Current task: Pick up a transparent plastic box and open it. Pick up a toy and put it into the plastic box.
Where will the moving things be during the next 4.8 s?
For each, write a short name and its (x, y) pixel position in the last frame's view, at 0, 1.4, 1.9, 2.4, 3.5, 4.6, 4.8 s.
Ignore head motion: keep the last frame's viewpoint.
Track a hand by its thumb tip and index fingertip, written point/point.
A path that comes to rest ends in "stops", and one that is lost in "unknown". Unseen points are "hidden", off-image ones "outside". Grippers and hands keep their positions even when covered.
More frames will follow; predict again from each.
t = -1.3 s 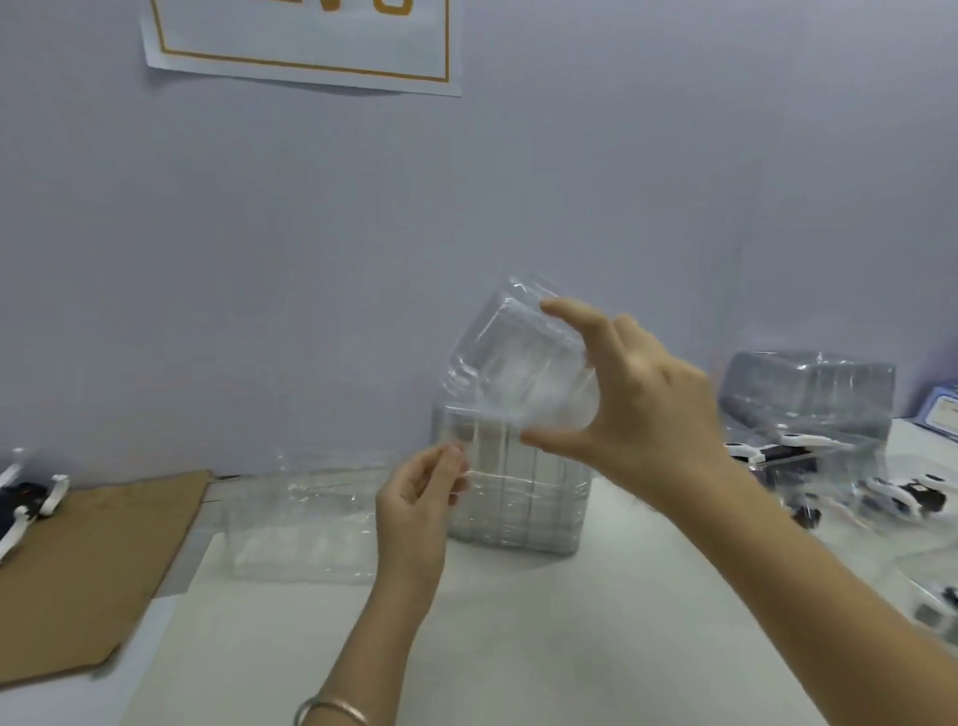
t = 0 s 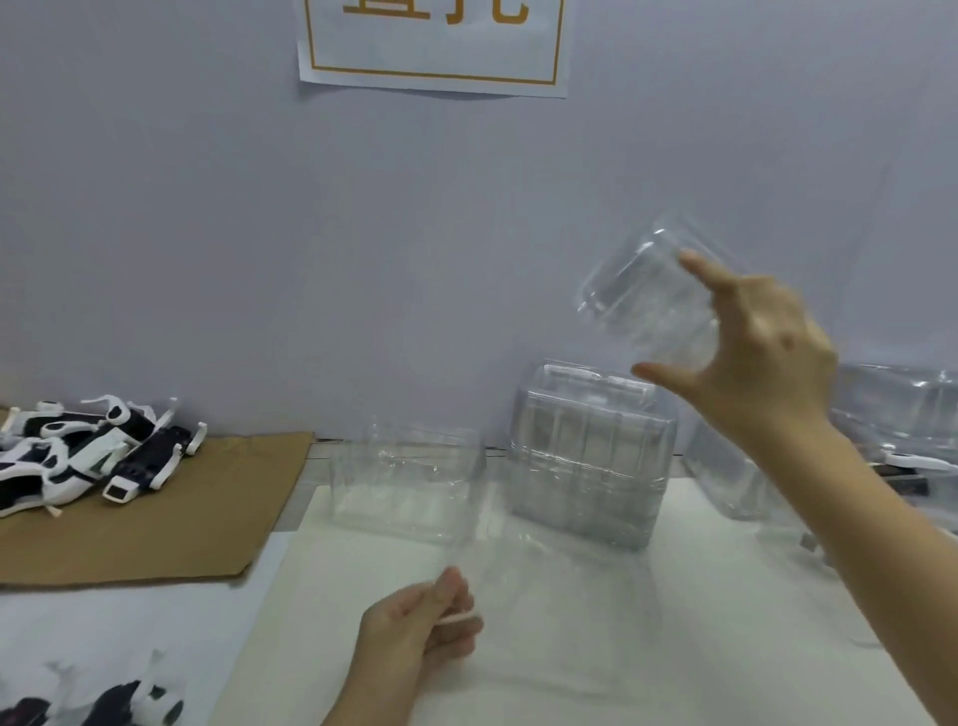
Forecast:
clear plastic box: (557, 614) (477, 607) (477, 607) (477, 607) (463, 616) (454, 667) (459, 666)
black and white robot dog toy: (154, 461) hidden hidden hidden (524, 524) (452, 639) (458, 639)

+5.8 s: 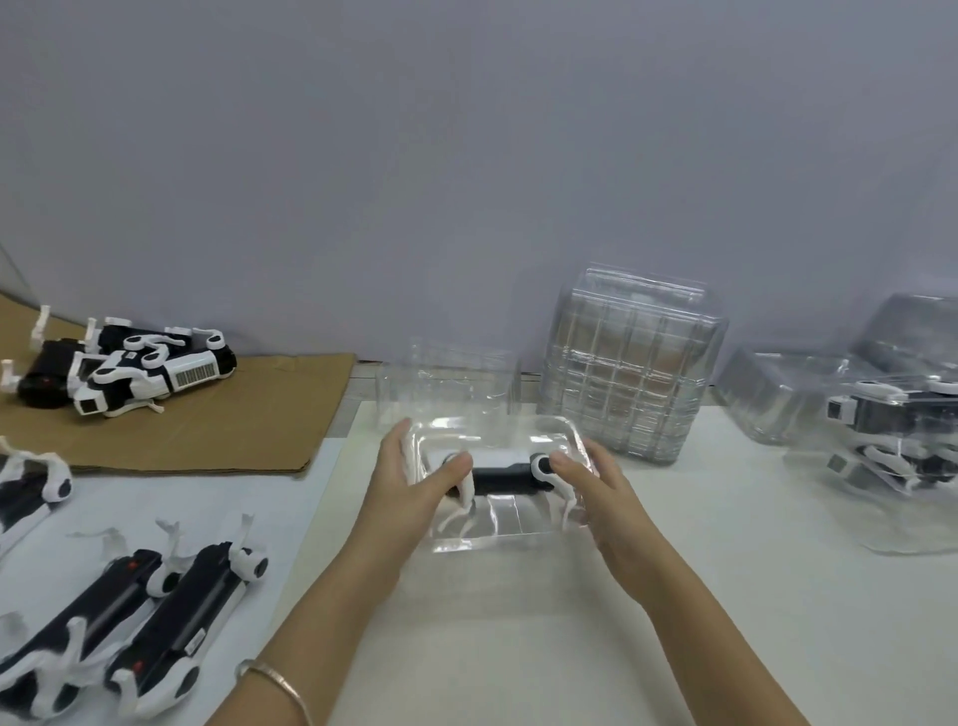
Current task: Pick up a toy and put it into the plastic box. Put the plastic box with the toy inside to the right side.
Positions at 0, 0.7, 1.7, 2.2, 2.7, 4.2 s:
clear plastic box: (498, 482) (504, 468) (884, 556) outside outside hidden
black and white robot dog toy: (504, 479) (503, 453) (900, 533) outside outside hidden
left hand: (464, 447)/(412, 403) (465, 441)/(415, 384) (500, 504)/(529, 507) unknown
right hand: (534, 455)/(550, 429) (534, 455)/(582, 388) unknown

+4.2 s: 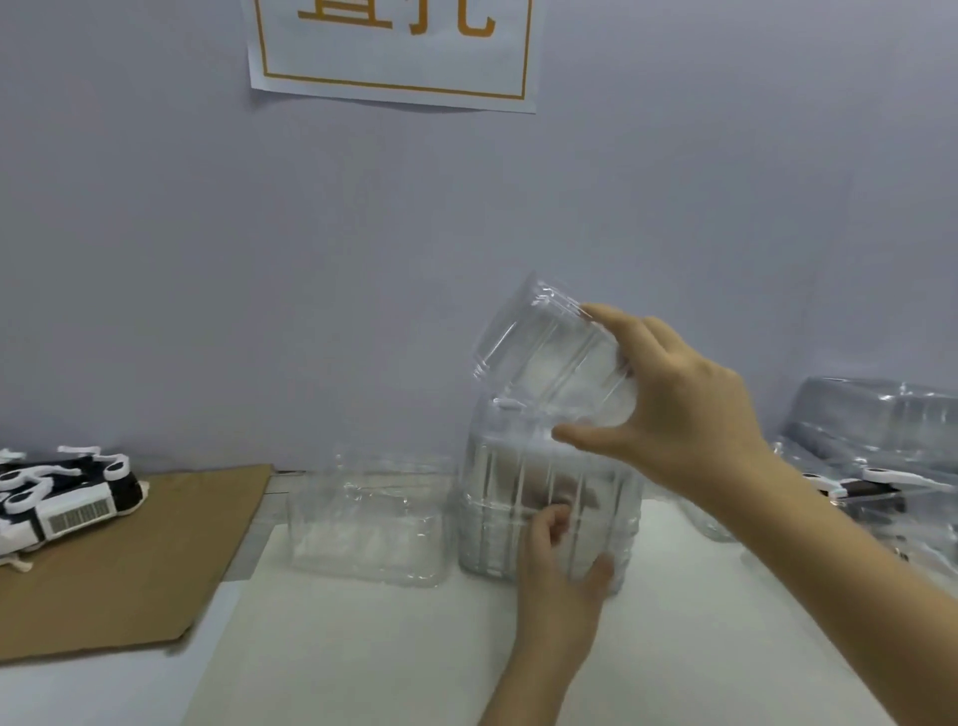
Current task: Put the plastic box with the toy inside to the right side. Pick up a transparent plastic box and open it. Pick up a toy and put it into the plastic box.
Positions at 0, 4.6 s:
black and white robot dog toy: (63, 509) (441, 597)
left hand: (608, 556)/(577, 504) (392, 711)/(476, 607)
right hand: (554, 439)/(580, 310) (410, 596)/(357, 605)

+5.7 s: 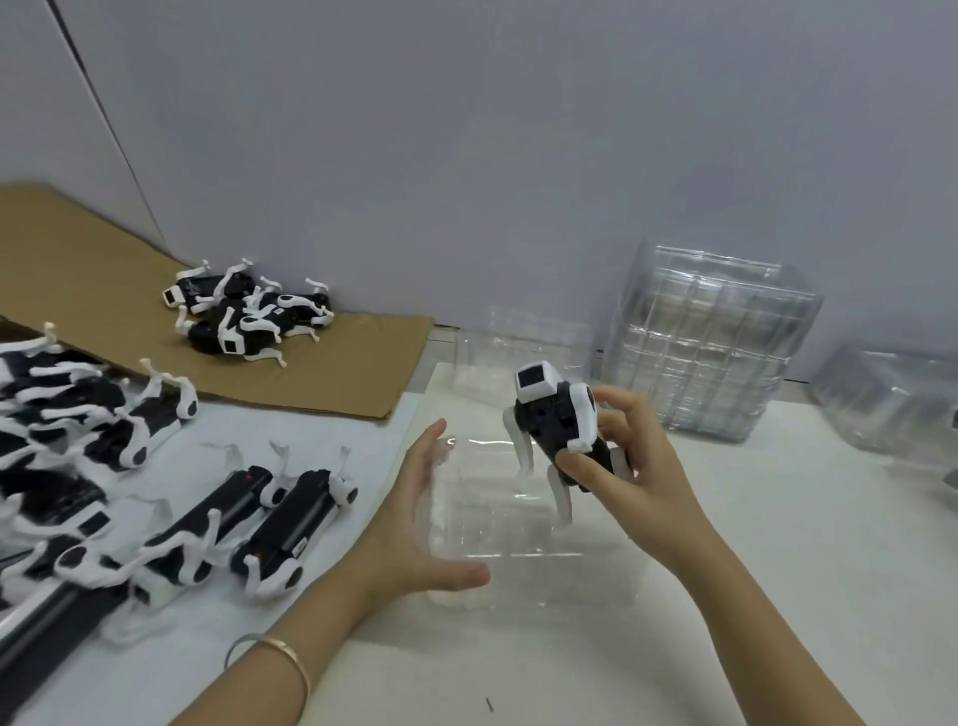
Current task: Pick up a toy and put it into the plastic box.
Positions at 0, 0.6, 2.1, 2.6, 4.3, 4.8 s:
clear plastic box: (531, 521) (532, 523) (551, 419) (554, 417) hidden hidden
black and white robot dog toy: (561, 430) (527, 482) (554, 408) (555, 403) hidden hidden
left hand: (500, 578)/(452, 419) (497, 574)/(456, 427) (525, 394)/(489, 346) (524, 389)/(497, 329) unknown
right hand: (561, 455)/(575, 393) (527, 489)/(505, 442) (592, 393)/(613, 346) (587, 400)/(619, 341) unknown

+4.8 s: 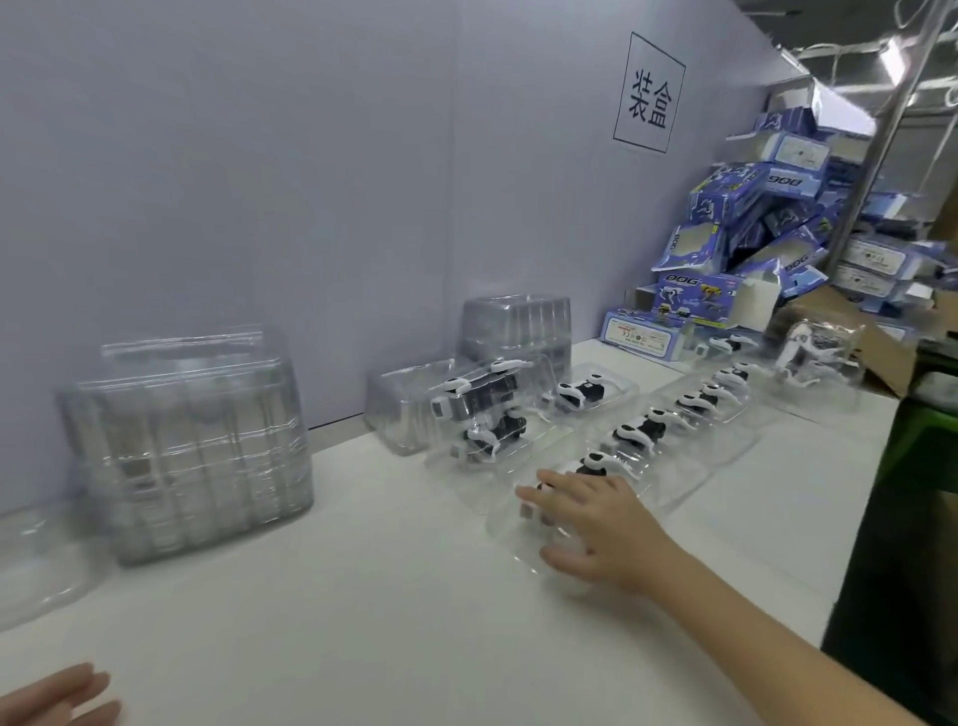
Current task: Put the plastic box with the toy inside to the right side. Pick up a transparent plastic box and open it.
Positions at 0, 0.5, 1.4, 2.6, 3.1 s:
clear plastic box: hidden hidden (216, 380) (219, 368) (210, 341)

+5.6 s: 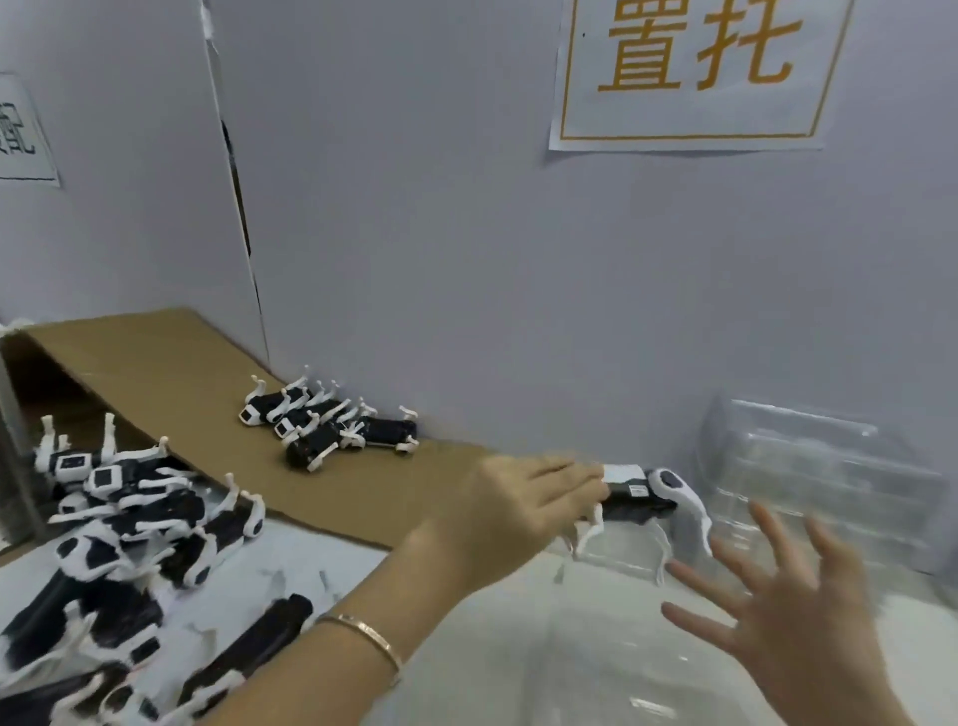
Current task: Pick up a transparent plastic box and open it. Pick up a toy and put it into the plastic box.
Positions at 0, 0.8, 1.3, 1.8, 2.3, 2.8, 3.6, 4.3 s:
clear plastic box: (629, 674) (629, 674) outside outside outside outside (676, 661) (660, 649)
black and white robot dog toy: hidden (705, 613) (684, 657) (660, 690) (652, 696) (665, 719) (676, 642) (661, 629)

